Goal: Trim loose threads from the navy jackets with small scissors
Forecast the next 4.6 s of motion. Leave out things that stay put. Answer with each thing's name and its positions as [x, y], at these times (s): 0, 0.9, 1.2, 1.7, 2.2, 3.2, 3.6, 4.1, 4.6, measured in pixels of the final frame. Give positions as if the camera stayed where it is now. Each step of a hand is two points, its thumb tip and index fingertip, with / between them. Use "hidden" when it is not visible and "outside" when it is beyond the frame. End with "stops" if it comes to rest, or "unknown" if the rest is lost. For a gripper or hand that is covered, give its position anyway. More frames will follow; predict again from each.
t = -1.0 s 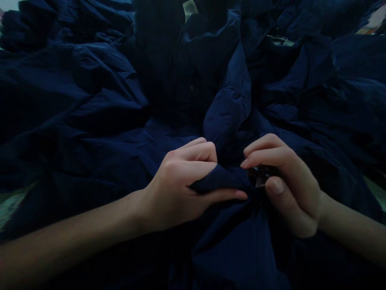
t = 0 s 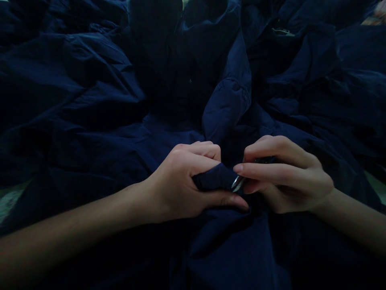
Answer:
small metal thread snips: [245, 177] [266, 148] [272, 147] [272, 145] [275, 164] [273, 170] [274, 163] [286, 157] [298, 198]
navy hooded jacket: [202, 169] [203, 169] [201, 176] [199, 178] [198, 178] [197, 179] [199, 180] [201, 173] [201, 174]
left hand: [241, 207]/[215, 199] [241, 203]/[242, 196] [235, 201]/[236, 205] [241, 198]/[241, 202] unknown
right hand: [244, 178]/[235, 177] [282, 142]/[253, 149] [262, 176]/[248, 141] [248, 159]/[244, 150] [245, 184]/[242, 156] [245, 191]/[249, 167] [242, 176]/[247, 162] [256, 174]/[259, 160] [243, 199]/[256, 196]

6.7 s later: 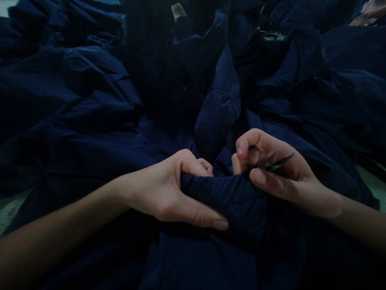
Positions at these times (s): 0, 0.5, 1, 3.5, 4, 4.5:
navy hooded jacket: [199, 181] [195, 177] [185, 167] [163, 150] [156, 156] [164, 165]
left hand: [230, 235]/[187, 226] [177, 107]/[189, 121] [192, 117]/[201, 114] [73, 225]/[53, 234] [59, 233]/[29, 247] [78, 214]/[55, 244]

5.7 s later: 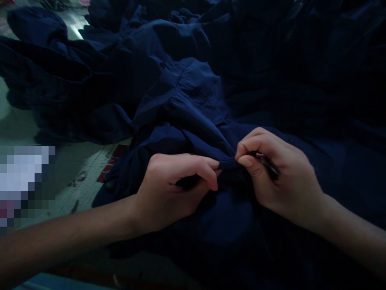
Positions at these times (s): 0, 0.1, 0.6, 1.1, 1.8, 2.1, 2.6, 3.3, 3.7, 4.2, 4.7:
small metal thread snips: [268, 165] [277, 164] [265, 183] [264, 187] [258, 194] [288, 165] [250, 165] [249, 167] [248, 166] [244, 166] [242, 169]
navy hooded jacket: [280, 133] [282, 128] [281, 124] [280, 123] [277, 124] [274, 112] [272, 119] [275, 122] stops
right hand: [242, 157]/[240, 164] [244, 156]/[238, 160] [241, 165]/[232, 169] [240, 167]/[229, 167] [243, 170]/[235, 174] [246, 167]/[258, 136] [254, 168]/[244, 163] [250, 169]/[249, 170] [249, 169]/[253, 173] [249, 165]/[255, 176] [245, 167]/[255, 180]

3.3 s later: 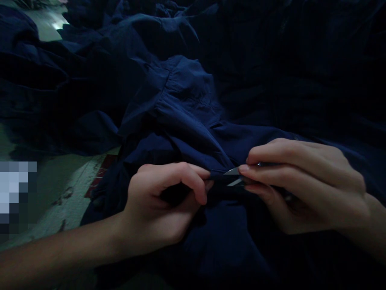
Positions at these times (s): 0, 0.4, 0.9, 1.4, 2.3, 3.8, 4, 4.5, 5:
small metal thread snips: [246, 177] [245, 176] [240, 176] [239, 180] [243, 168] [255, 162] [262, 163] [275, 166] [274, 174]
left hand: [203, 188]/[202, 208] [204, 188]/[203, 208] [206, 188]/[203, 207] [204, 190]/[202, 209] [205, 189]/[203, 209] [207, 187]/[202, 206] [207, 188]/[203, 208] [202, 185]/[200, 214] [217, 192]/[211, 192]
right hand: [247, 180]/[246, 182] [246, 180]/[250, 183] [246, 175]/[252, 188] [242, 178]/[253, 192] [248, 173]/[234, 162] [254, 165]/[239, 153] [253, 172]/[235, 151] [249, 182]/[239, 155] [245, 170]/[241, 175]

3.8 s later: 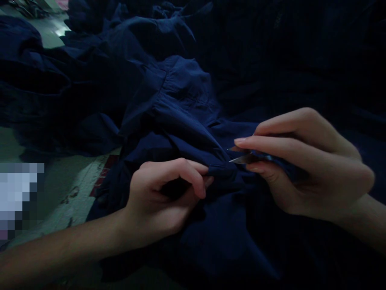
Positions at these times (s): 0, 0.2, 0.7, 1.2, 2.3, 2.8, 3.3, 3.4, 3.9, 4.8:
small metal thread snips: [250, 156] [256, 157] [268, 159] [269, 168] [251, 141] hidden outside outside outside outside
navy hooded jacket: [268, 121] [270, 118] [265, 125] [265, 126] [273, 158] [265, 120] stops
left hand: [205, 182]/[200, 201] [205, 184]/[201, 202] [200, 181]/[198, 208] [214, 187]/[207, 186] [188, 289]/[215, 189] unknown
right hand: [249, 160]/[234, 148] [248, 166]/[230, 147] [245, 176]/[234, 150] [241, 165]/[237, 169] [232, 150]/[232, 153] outside outside outside outside outside

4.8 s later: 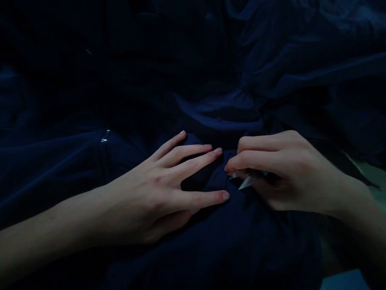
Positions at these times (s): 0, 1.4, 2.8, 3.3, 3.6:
small metal thread snips: [250, 177] [241, 161] [265, 176] [298, 177] [313, 145]
left hand: [189, 195]/[231, 198] [181, 199]/[228, 200] [188, 205]/[230, 201] stops
right hand: [247, 169]/[234, 177] [243, 168]/[223, 158] [256, 173]/[242, 176] [260, 181]/[255, 189] [253, 139]/[277, 150]

